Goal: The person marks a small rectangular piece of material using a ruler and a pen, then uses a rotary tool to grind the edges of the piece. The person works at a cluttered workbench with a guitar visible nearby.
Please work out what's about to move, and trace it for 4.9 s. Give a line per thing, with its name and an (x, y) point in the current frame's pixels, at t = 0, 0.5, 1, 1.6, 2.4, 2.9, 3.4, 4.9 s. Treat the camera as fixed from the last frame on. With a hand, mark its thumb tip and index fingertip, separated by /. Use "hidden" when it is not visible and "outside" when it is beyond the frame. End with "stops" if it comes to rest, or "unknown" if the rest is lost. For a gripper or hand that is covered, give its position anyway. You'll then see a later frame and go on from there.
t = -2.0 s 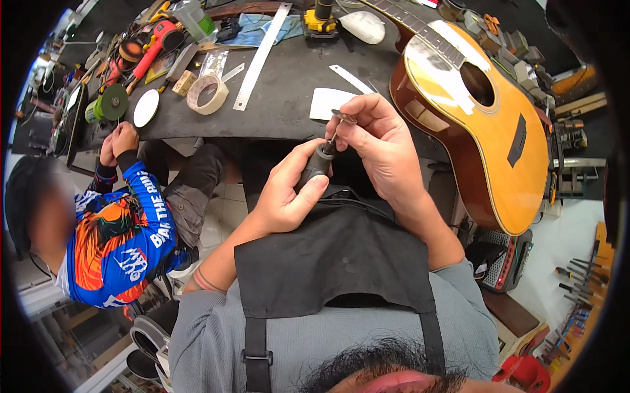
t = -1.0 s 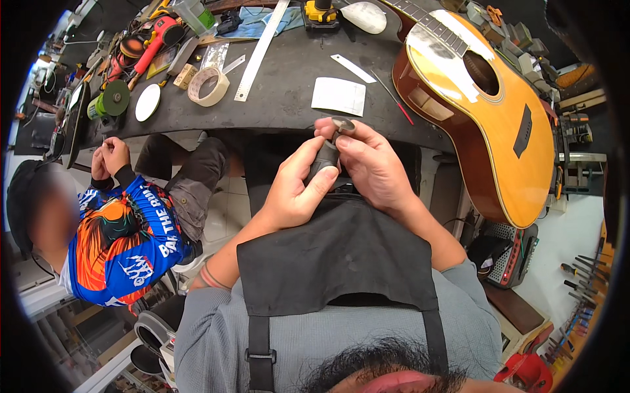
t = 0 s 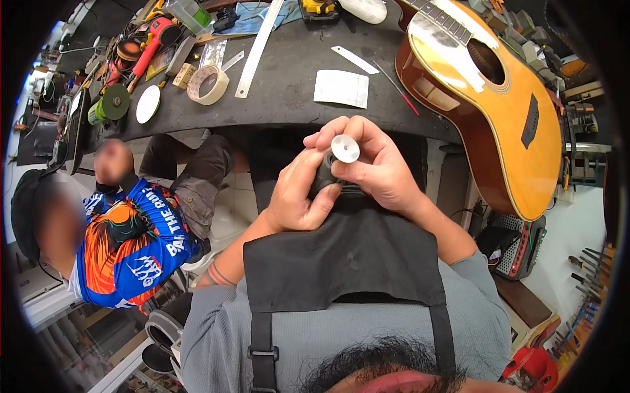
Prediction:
grey and yellow rotary tool with cutting disc: (325, 175) (321, 193) (339, 184) (350, 197) (343, 192) (334, 191) (327, 179) (283, 122)
left hand: (338, 185)/(333, 146) (336, 200)/(331, 161) (342, 196)/(346, 164) (354, 213)/(358, 187) (345, 207)/(359, 182) (347, 202)/(363, 181) (345, 192)/(364, 169) (275, 88)/(286, 72)
right hand: (335, 168)/(337, 149) (335, 192)/(325, 164) (370, 178)/(354, 163) (369, 195)/(374, 187) (369, 198)/(374, 193) (371, 192)/(373, 195) (371, 185)/(374, 184) unknown

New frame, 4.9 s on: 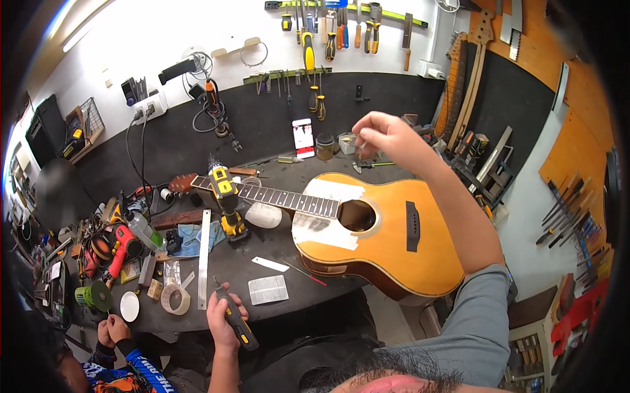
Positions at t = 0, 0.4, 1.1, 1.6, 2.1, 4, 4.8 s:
grey and yellow rotary tool with cutting disc: (235, 320) (233, 321) (232, 316) (222, 325) (231, 321) (265, 368) (266, 366)
pliers with yellow and black handles: hidden hidden hidden hidden (483, 203) (299, 338) (301, 337)
left hand: (222, 299)/(226, 285) (217, 302)/(221, 289) (219, 303)/(221, 290) (204, 304)/(200, 290) (211, 300)/(211, 286) (257, 345)/(284, 345) (259, 345)/(285, 344)
right hand: (361, 134)/(354, 134) (335, 86)/(330, 89) (337, 104)/(335, 105) (403, 162)/(416, 173) (476, 207)/(486, 202) (312, 347)/(319, 341) (308, 348)/(311, 343)

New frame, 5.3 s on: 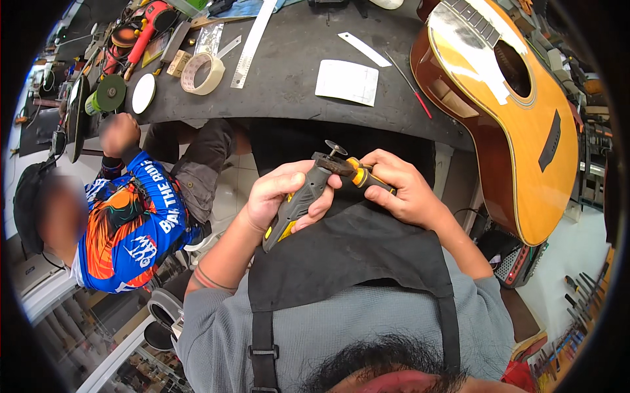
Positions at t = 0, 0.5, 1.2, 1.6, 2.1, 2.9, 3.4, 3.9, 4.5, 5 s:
grey and yellow rotary tool with cutting disc: (298, 204) (299, 206) (309, 191) (300, 187) (281, 149) (310, 162) (296, 141) (289, 151) (291, 135) (302, 126)
pliers with yellow and black handles: (358, 175) (359, 179) (359, 180) (358, 174) (580, 201) (573, 177) hidden hidden hidden hidden
small rectangular silvery sheet: (346, 83) (346, 83) (346, 83) (346, 83) (346, 83) (346, 83) (346, 83) (346, 83) (345, 89) (356, 94)
left hand: (296, 171)/(335, 183) (301, 181)/(336, 184) (318, 188)/(332, 175) (293, 183)/(325, 167) (253, 106)/(293, 89) (309, 162)/(306, 108) (295, 131)/(297, 90) (291, 138)/(293, 103) (304, 133)/(301, 117) (324, 122)/(313, 116)
right hand: (363, 195)/(369, 187) (361, 201)/(369, 190) (362, 199)/(370, 193) (364, 201)/(378, 195) (576, 211)/(566, 207) (570, 169)/(573, 180) unknown

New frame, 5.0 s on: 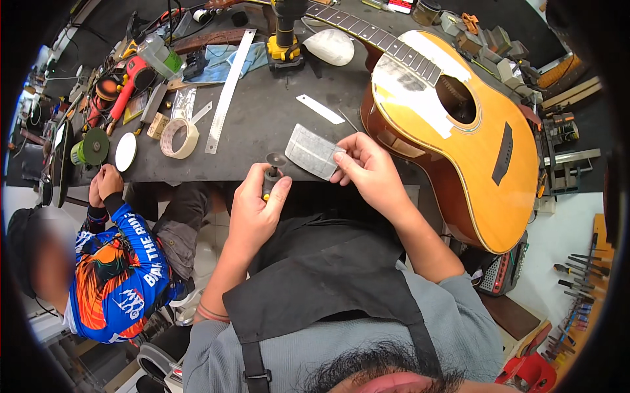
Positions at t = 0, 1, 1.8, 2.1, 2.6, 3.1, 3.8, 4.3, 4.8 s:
grey and yellow rotary tool with cutting disc: (270, 187) (290, 180) (292, 204) (296, 206) (294, 204) stops
small rectangular silvery sheet: (314, 152) (315, 171) (313, 186) stops
left hand: (288, 181)/(279, 176) (302, 178)/(293, 161) (308, 200)/(292, 191) (311, 200)/(295, 189) (311, 199)/(290, 192) stops
right hand: (335, 154)/(335, 152) (332, 178)/(329, 177) (335, 191)/(333, 189) (335, 193)/(329, 189) (335, 191)/(328, 185) (336, 190)/(329, 177) stops

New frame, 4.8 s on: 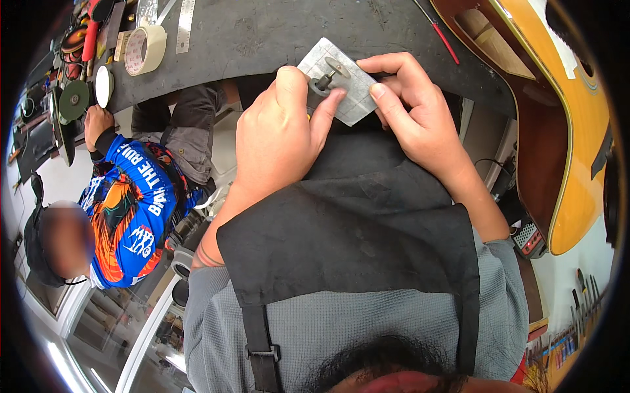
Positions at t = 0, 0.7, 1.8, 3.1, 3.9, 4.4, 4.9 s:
grey and yellow rotary tool with cutting disc: (313, 100) (314, 100) (257, 102) (299, 100) stops
small rectangular silvery sheet: (339, 83) (339, 82) (319, 73) (339, 82) stops
left hand: (341, 94)/(302, 87) (340, 94)/(302, 87) (277, 99)/(265, 70) (310, 103)/(300, 59) stops
right hand: (374, 90)/(362, 69) (375, 90)/(363, 69) (342, 76)/(341, 59) (366, 90)/(363, 69) (360, 88)/(359, 66) stops

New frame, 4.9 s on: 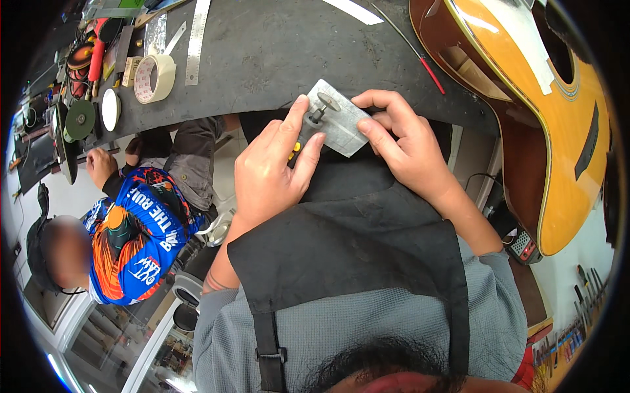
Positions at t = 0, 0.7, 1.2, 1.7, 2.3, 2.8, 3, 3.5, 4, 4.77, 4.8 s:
grey and yellow rotary tool with cutting disc: (303, 135) (316, 146) (315, 136) (310, 136) (304, 130) (309, 132) stops
left hand: (318, 138)/(305, 96) (328, 152)/(326, 106) (327, 142)/(329, 97) (323, 140)/(326, 95) (315, 136)/(319, 91) stops
right hand: (361, 125)/(359, 103) (371, 136)/(365, 134) (363, 131)/(354, 131) (362, 131)/(361, 142) (357, 128)/(354, 136) (361, 129)/(357, 137) stops

